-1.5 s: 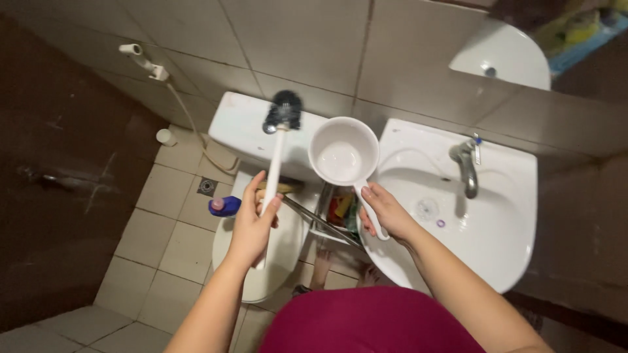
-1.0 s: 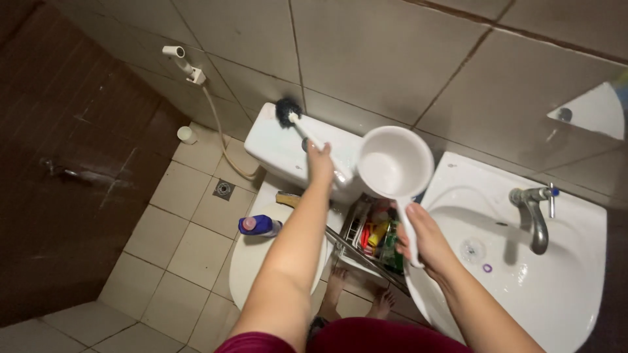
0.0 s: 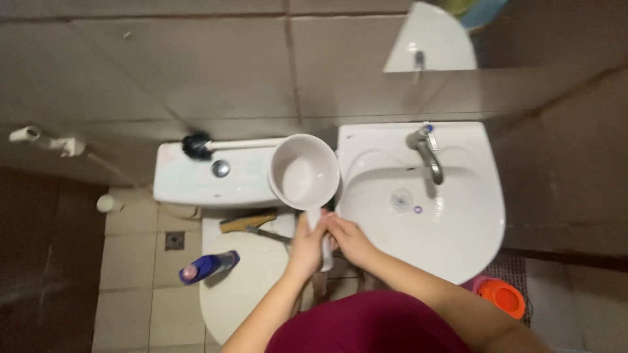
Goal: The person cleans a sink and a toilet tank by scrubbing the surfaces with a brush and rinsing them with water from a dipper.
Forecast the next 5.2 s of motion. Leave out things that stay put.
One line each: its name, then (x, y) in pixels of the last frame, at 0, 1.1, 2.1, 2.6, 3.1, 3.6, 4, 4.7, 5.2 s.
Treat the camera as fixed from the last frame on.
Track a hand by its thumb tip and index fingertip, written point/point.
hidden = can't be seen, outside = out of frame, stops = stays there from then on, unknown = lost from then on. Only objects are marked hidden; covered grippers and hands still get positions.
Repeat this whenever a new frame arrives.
white plastic water dipper: (306, 180) (442, 208) (431, 211) (429, 210) (435, 210) (434, 214) (432, 216) (421, 215) (350, 176)
small purple ring: (418, 210) hidden (464, 147) (448, 147) (448, 141) hidden hidden (442, 132) (442, 132)
left hand: (324, 213)/(326, 209) (436, 241)/(436, 241) (422, 245)/(424, 242) (420, 245)/(421, 242) (425, 247)/(429, 242) (424, 251)/(429, 246) (423, 253)/(427, 246) (409, 260)/(415, 248) (363, 216)/(361, 211)
right hand: (333, 223)/(322, 218) (442, 230)/(449, 218) (476, 147)/(477, 141) (448, 153)/(448, 145) (454, 138)/(455, 138) (459, 134)/(459, 128) (453, 133)/(453, 126) (452, 193)/(444, 187) (364, 162)/(353, 160)

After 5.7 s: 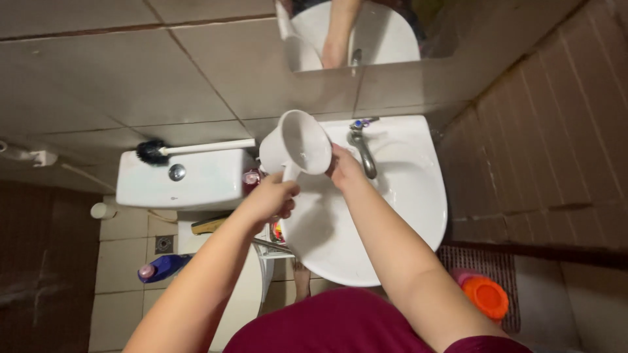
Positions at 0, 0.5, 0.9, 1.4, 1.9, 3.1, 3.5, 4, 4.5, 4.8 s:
white plastic water dipper: (295, 147) (350, 204) (376, 201) (308, 194) (256, 153) (383, 201) (453, 193) (456, 178) (350, 209) (358, 185)
left hand: (297, 189)/(295, 188) (333, 223)/(336, 235) (361, 228)/(358, 236) (296, 240)/(296, 225) (269, 198)/(260, 191) (359, 215)/(365, 229) (400, 192)/(405, 202) (405, 188)/(415, 202) (330, 240)/(334, 221) (342, 226)/(340, 202)
right hand: (333, 145)/(326, 143) (385, 190)/(378, 188) (403, 188)/(388, 182) (346, 187)/(334, 187) (298, 146)/(289, 148) (428, 198)/(419, 193) (497, 209)/(489, 197) (443, 213)/(452, 204) (392, 197)/(387, 194) (383, 177)/(377, 175)

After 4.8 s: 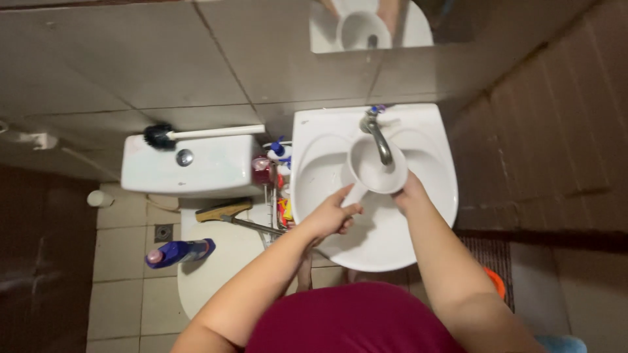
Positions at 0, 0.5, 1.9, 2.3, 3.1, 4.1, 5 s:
white plastic water dipper: (376, 169) (361, 199) (324, 200) (371, 187) (407, 205) (311, 167) (380, 191)
left hand: (360, 209)/(356, 186) (334, 231)/(333, 211) (273, 250)/(288, 227) (345, 213)/(347, 202) (386, 241)/(379, 218) (277, 245)/(283, 220) (357, 219)/(362, 214)
right hand: (397, 163)/(390, 162) (426, 207)/(424, 200) (342, 208)/(338, 198) (437, 197)/(434, 191) (442, 229)/(437, 223) (368, 181)/(361, 174) (411, 150)/(416, 152)

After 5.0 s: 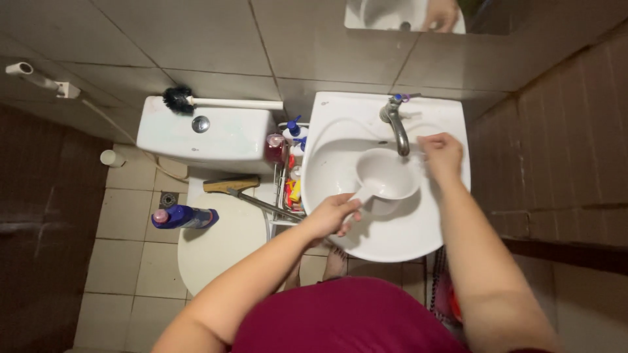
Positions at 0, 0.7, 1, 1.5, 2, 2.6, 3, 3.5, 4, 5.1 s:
white plastic water dipper: (386, 179) (387, 168) (390, 167) (387, 168) (384, 172) (381, 180) (379, 180) (383, 188) (376, 180) (404, 171)
chrome faucet lever with blue cap: (406, 96) (406, 96) (406, 96) (406, 96) (406, 96) (406, 96) (406, 96) (406, 96) (406, 96) (421, 91)
left hand: (359, 204)/(364, 200) (373, 210)/(368, 195) (374, 210)/(368, 195) (373, 211)/(364, 195) (369, 212)/(364, 201) (378, 231)/(380, 215) (395, 234)/(383, 229) (447, 333)/(456, 322) (404, 298)/(396, 291) (412, 106)/(426, 89)
right hand: (422, 144)/(427, 147) (423, 114)/(420, 90) (419, 118)/(420, 93) (412, 128)/(426, 88) (448, 144)/(447, 163) (386, 196)/(377, 205) (390, 198)/(382, 211) (393, 202)/(386, 217) (385, 195)/(381, 206) (395, 205)/(401, 205)

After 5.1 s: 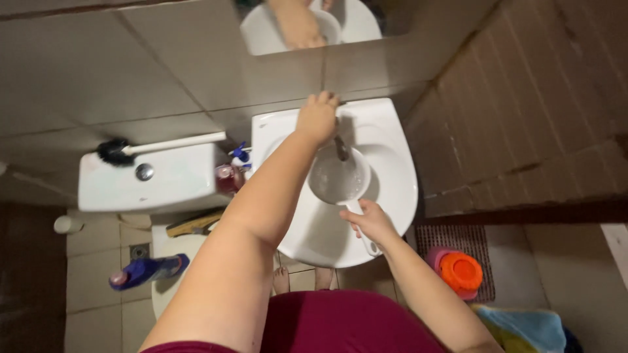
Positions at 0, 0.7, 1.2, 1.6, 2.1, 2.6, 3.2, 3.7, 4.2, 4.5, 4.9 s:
toilet brush with white handle and black bristles: (162, 146) (162, 146) (162, 146) (162, 146) (162, 146) (118, 183) (23, 247) outside (21, 295) (3, 258) (50, 244)
white plastic water dipper: (341, 179) (316, 185) (335, 183) (336, 195) (309, 220) (330, 219) (194, 230) (114, 205) (115, 193) (112, 207) (102, 215)
chrome faucet lever with blue cap: (336, 102) (273, 112) (324, 108) (315, 122) (307, 109) stops
left hand: (330, 118)/(337, 99) (280, 126)/(285, 113) (324, 131)/(332, 111) (315, 155)/(321, 133) (188, 193)/(180, 183) (179, 164)/(176, 162) (49, 257)/(56, 249) (7, 326)/(23, 316) (70, 318)/(67, 292) (51, 267)/(39, 249) (88, 264)/(89, 238)
right hand: (341, 214)/(348, 211) (326, 222)/(327, 214) (342, 220)/(347, 219) (345, 230)/(349, 228) (325, 245)/(332, 240) (337, 247)/(340, 238) (206, 273)/(212, 272) (130, 231)/(135, 237) (133, 214)/(139, 219) (131, 235)/(136, 235) (118, 249)/(125, 249)

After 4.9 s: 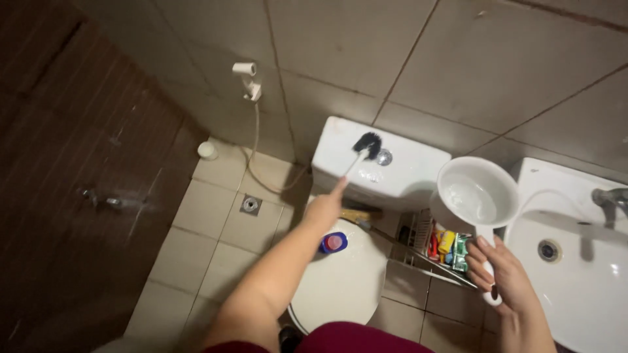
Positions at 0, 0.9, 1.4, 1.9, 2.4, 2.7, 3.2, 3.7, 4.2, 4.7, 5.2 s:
toilet brush with white handle and black bristles: (348, 174) (321, 171) (325, 157) (384, 176) (373, 181) (371, 187) (426, 180) (414, 175) (411, 212) (427, 208) (394, 191)
white plastic water dipper: (476, 199) (512, 226) (508, 230) (525, 224) (567, 244) (572, 248) (580, 249) (583, 252) (575, 248) (570, 246) (575, 250)
left hand: (334, 200)/(345, 179) (315, 196)/(316, 175) (319, 181)/(319, 162) (364, 193)/(370, 174) (359, 215)/(361, 192) (357, 222)/(358, 196) (403, 212)/(415, 188) (403, 199)/(407, 178) (382, 232)/(392, 211) (393, 223)/(415, 204) (367, 213)/(377, 194)
right hand: (481, 239)/(480, 241) (522, 277)/(516, 268) (516, 277)/(512, 277) (541, 274)/(526, 262) (581, 299)/(566, 291) (589, 303)/(573, 296) (597, 307)/(577, 293) (601, 309)/(576, 290) (590, 304)/(566, 287) (583, 301)/(561, 284) (588, 310)/(565, 285)

